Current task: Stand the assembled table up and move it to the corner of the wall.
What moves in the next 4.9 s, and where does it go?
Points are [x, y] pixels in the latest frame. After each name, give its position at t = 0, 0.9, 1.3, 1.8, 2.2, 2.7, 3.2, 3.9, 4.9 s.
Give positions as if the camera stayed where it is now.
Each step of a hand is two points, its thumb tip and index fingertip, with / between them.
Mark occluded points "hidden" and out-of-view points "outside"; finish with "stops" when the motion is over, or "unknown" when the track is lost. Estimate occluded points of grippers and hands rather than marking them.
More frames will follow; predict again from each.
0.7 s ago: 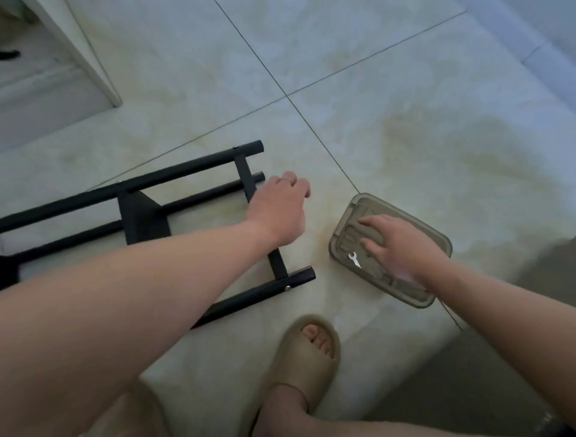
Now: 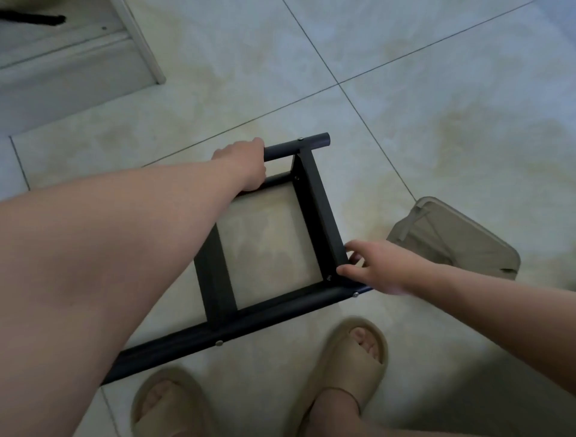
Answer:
black three-tier shelf table: [216, 279] [164, 132] outside [222, 21] [221, 31] [236, 27] stops
left hand: [260, 164]/[256, 153] outside unknown
right hand: [336, 268]/[340, 252] [430, 22]/outside unknown

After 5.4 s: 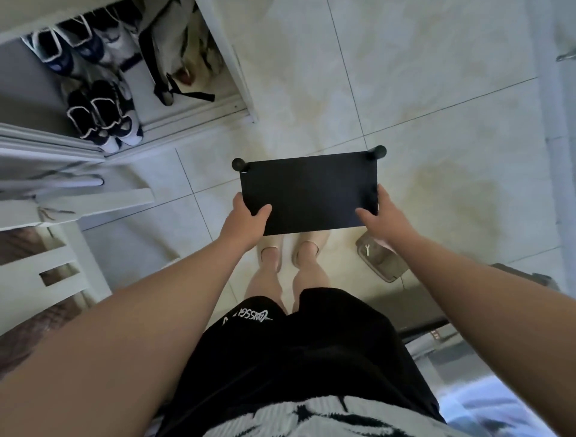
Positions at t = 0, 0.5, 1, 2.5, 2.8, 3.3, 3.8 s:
black three-tier shelf table: [310, 193] [326, 166] [419, 60] outside outside outside outside
left hand: [267, 205]/[245, 193] [297, 164]/[267, 154] outside outside outside outside outside
right hand: [359, 210]/[372, 189] [405, 168]/[413, 157] outside outside outside outside outside

